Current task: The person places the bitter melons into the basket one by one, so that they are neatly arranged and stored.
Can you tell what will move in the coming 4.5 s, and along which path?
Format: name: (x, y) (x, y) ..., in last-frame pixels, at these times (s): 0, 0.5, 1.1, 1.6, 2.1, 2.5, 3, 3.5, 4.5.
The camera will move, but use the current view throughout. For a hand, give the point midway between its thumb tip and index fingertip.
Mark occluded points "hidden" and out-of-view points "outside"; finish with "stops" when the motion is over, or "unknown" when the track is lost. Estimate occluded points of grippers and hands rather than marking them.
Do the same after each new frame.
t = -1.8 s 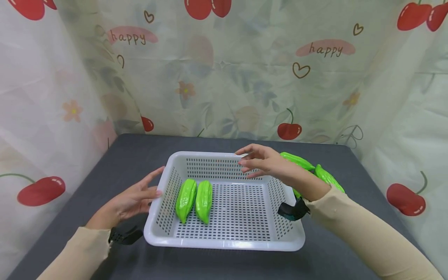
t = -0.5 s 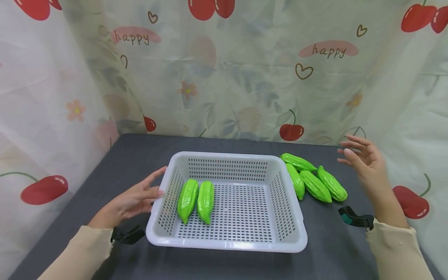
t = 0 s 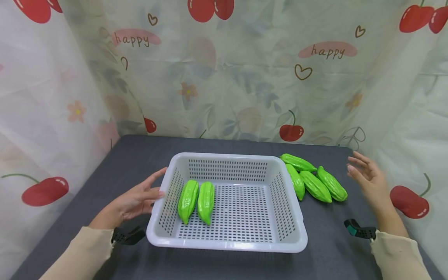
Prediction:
green bitter melon: (333, 184) (333, 184) (333, 184) (332, 184) (333, 184) (335, 182) (342, 174) (342, 156) (303, 147)
right hand: (345, 159) (338, 170) (331, 177) (329, 182) (329, 184) (333, 181) (342, 170) (348, 154) (314, 142)

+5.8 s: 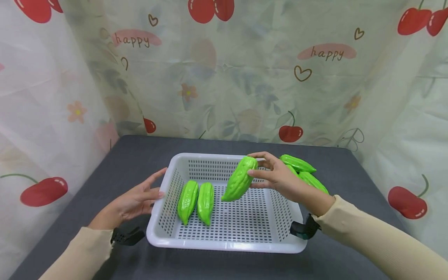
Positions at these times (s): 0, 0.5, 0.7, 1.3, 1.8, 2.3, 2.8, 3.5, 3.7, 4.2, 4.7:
green bitter melon: (240, 179) (233, 191) (231, 195) (225, 202) (221, 201) stops
right hand: (248, 164) (237, 173) (234, 177) (226, 182) (221, 183) stops

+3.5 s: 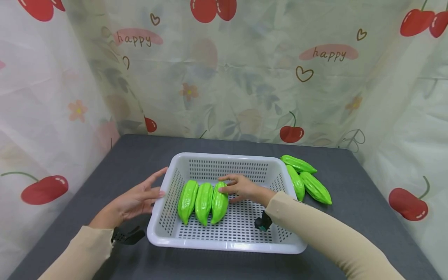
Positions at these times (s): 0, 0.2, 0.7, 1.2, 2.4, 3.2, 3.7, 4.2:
right hand: (218, 183) (218, 182) (218, 183) (220, 182) (238, 154) (300, 132) (320, 141) (319, 155)

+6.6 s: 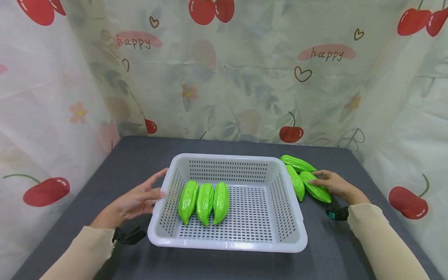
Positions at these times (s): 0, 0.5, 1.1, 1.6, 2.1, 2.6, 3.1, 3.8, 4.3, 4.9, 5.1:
green bitter melon: (316, 187) (318, 176) (308, 160) (295, 154) (278, 155) (264, 164) (249, 180) (240, 198) (239, 202) stops
right hand: (307, 176) (310, 165) (304, 148) (296, 141) (278, 142) (265, 151) (248, 163) (238, 182) (236, 185) stops

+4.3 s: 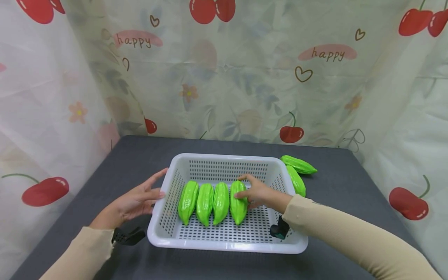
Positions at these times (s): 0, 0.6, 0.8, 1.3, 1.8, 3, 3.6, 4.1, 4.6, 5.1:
right hand: (236, 185) (234, 185) (234, 185) (233, 186) (233, 186) (233, 186) (235, 183) (241, 169) (266, 142) (299, 132)

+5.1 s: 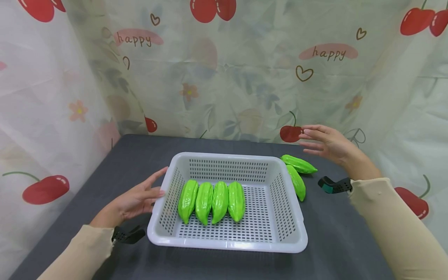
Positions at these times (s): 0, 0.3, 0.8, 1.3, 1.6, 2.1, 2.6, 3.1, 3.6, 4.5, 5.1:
green bitter melon: (297, 183) (297, 183) (297, 183) (297, 183) (297, 183) (297, 183) (297, 183) (301, 175) (308, 160) (303, 150) (285, 166)
right hand: (300, 131) (305, 140) (298, 159) (292, 169) (291, 170) (290, 171) (290, 171) (296, 163) (303, 147) (303, 139) (285, 152)

